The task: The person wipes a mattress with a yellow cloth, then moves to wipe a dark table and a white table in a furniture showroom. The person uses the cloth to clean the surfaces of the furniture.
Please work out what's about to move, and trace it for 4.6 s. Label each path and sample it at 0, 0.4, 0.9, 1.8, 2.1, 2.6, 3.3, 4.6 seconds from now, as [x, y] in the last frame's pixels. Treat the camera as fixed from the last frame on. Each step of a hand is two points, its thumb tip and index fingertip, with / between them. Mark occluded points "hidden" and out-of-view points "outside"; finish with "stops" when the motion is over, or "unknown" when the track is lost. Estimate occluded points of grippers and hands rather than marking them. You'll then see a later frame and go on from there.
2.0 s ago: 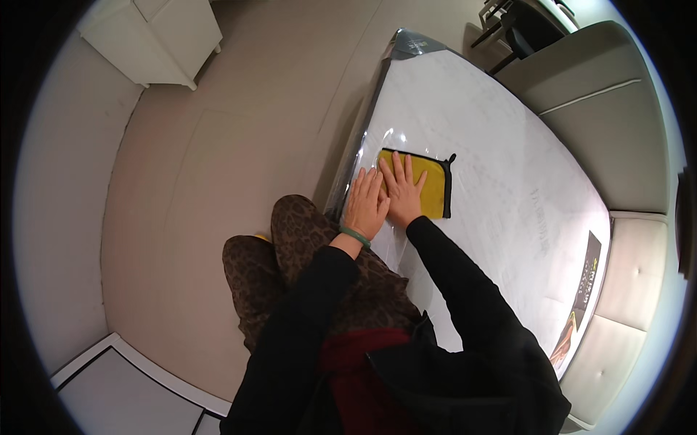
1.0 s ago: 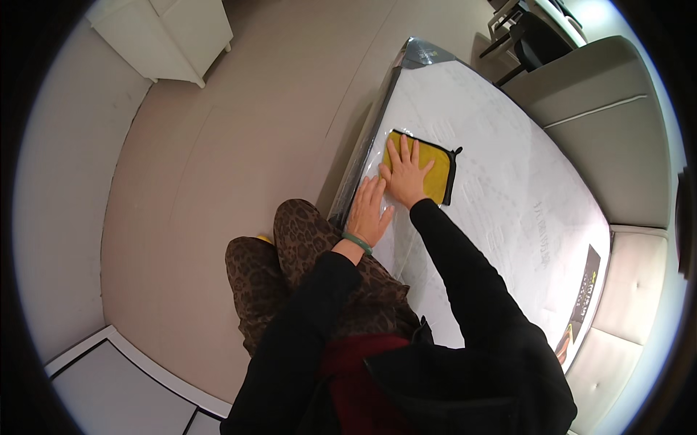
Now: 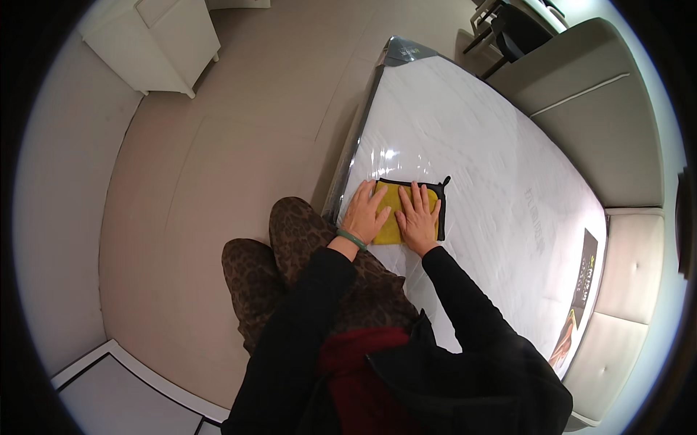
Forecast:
yellow cloth with black trim: [408, 212] [431, 194] [469, 189] [455, 161] [442, 174] [430, 229] [428, 231] [426, 235]
left hand: [387, 208]/[383, 185] [385, 208]/[382, 186] [386, 209]/[383, 187] [389, 212]/[388, 190] [388, 211]/[388, 189] [388, 212]/[387, 189] [405, 226]/[414, 208] [398, 232]/[404, 214]
right hand: [399, 212]/[402, 187] [425, 193]/[435, 173] [458, 179]/[474, 167] [424, 155]/[434, 136] [406, 182]/[415, 157] [392, 260]/[397, 228] [433, 224]/[438, 203] [440, 224]/[449, 217]

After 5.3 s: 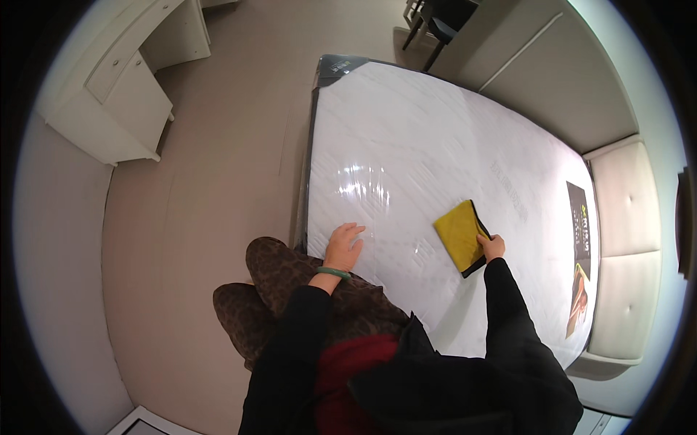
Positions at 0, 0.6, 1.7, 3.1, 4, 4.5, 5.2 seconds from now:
yellow cloth with black trim: [463, 236] [475, 243] [474, 237] [510, 294] [508, 235] [516, 278] [505, 269]
left hand: [360, 242]/[363, 228] [353, 243]/[357, 230] [357, 240]/[360, 227] [344, 241]/[345, 228] [339, 245]/[340, 231] [336, 245]/[339, 231] [343, 241]/[346, 227]
right hand: [477, 235]/[487, 240] [447, 239]/[458, 219] [455, 224]/[463, 210] [502, 279]/[512, 274] [497, 218]/[503, 209] [512, 264]/[514, 260] [496, 251]/[503, 246]

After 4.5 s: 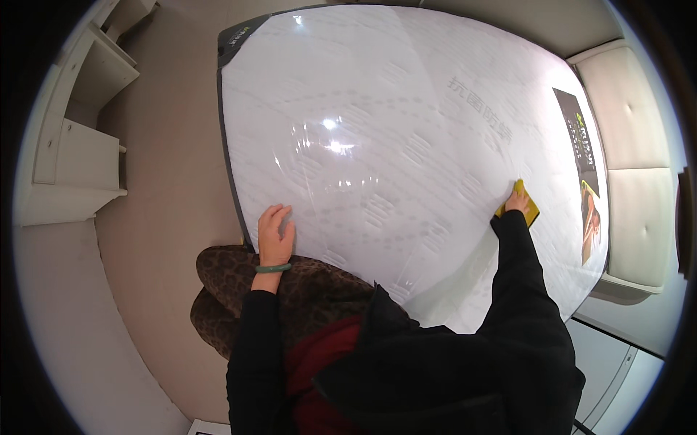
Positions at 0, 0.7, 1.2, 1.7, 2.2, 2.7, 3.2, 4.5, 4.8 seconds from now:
yellow cloth with black trim: [518, 206] [501, 200] [380, 189] [360, 198] [350, 196] [342, 203] [339, 207] [347, 206] [325, 187]
left hand: [290, 223]/[288, 208] [296, 217]/[294, 201] [297, 214]/[294, 199] [307, 211]/[304, 196] [312, 203]/[310, 192] [312, 209]/[302, 195] [312, 210]/[304, 202] [318, 212]/[308, 204] [289, 196]/[281, 182]
right hand: [511, 191]/[513, 186] [487, 182]/[495, 173] [350, 203]/[343, 182] [338, 227]/[322, 208] [321, 222]/[313, 205] [341, 183]/[338, 158] [335, 174]/[335, 165] [332, 169]/[341, 161] [324, 141]/[332, 135]

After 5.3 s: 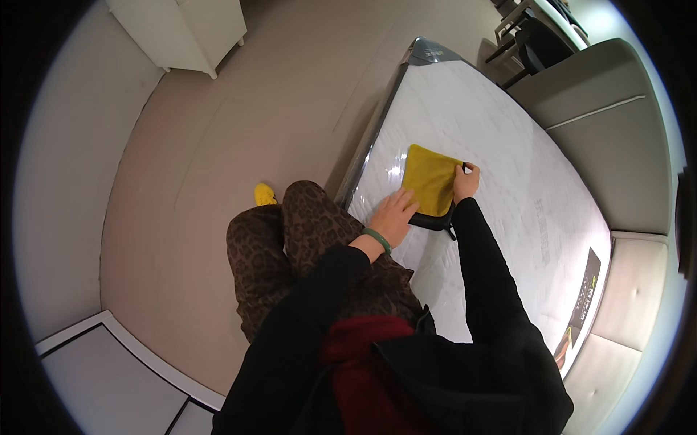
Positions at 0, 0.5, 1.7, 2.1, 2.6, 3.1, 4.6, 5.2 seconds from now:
left hand: [406, 224]/[415, 204] [408, 237]/[419, 215] [402, 218]/[413, 199] [400, 222]/[409, 211] [407, 229]/[413, 219] [405, 232]/[416, 215] [401, 234]/[417, 211] [401, 217]/[408, 213]
right hand: [457, 165]/[466, 163] [423, 179]/[424, 160] unknown

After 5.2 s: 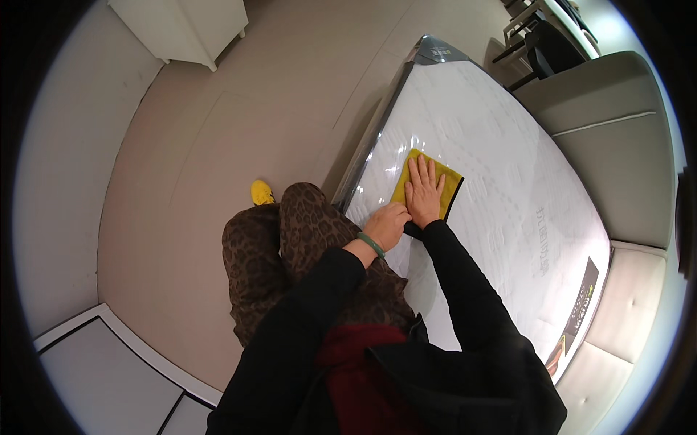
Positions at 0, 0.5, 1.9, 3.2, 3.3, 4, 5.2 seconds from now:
yellow cloth with black trim: [426, 191] [416, 160] [401, 176] hidden hidden [405, 175] [401, 182]
left hand: [400, 222]/[408, 218] [393, 210]/[399, 186] [387, 191]/[374, 172] [393, 206]/[387, 184] [393, 206]/[387, 184] [384, 211]/[388, 197] [404, 220]/[397, 182]
right hand: [408, 182]/[411, 159] [398, 147]/[403, 126] [373, 169]/[381, 145] unknown

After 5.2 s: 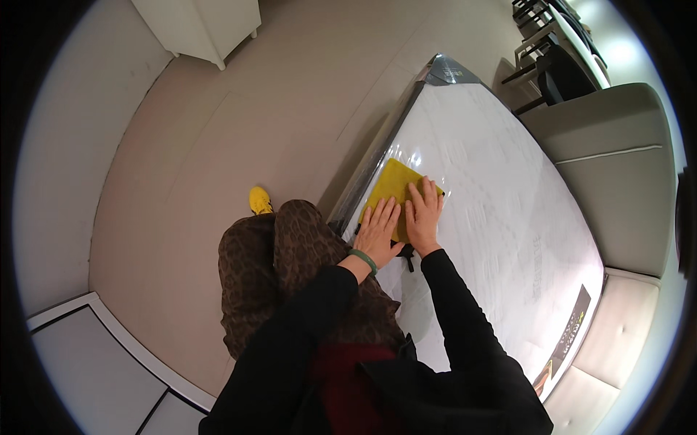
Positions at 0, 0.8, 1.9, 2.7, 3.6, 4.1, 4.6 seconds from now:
yellow cloth with black trim: [401, 203] [420, 170] [444, 122] [430, 189] [408, 252] [416, 270] [396, 263]
left hand: [400, 242]/[397, 204] [406, 238]/[402, 203] [408, 238]/[404, 204] [404, 233]/[401, 200] [393, 228]/[393, 219] [403, 246]/[404, 228] [383, 248]/[385, 213]
right hand: [408, 202]/[412, 182] [444, 152]/[443, 131] [426, 116]/[434, 101] [406, 193]/[417, 169] [419, 230]/[429, 209] [423, 248]/[434, 240] [410, 262]/[422, 256]

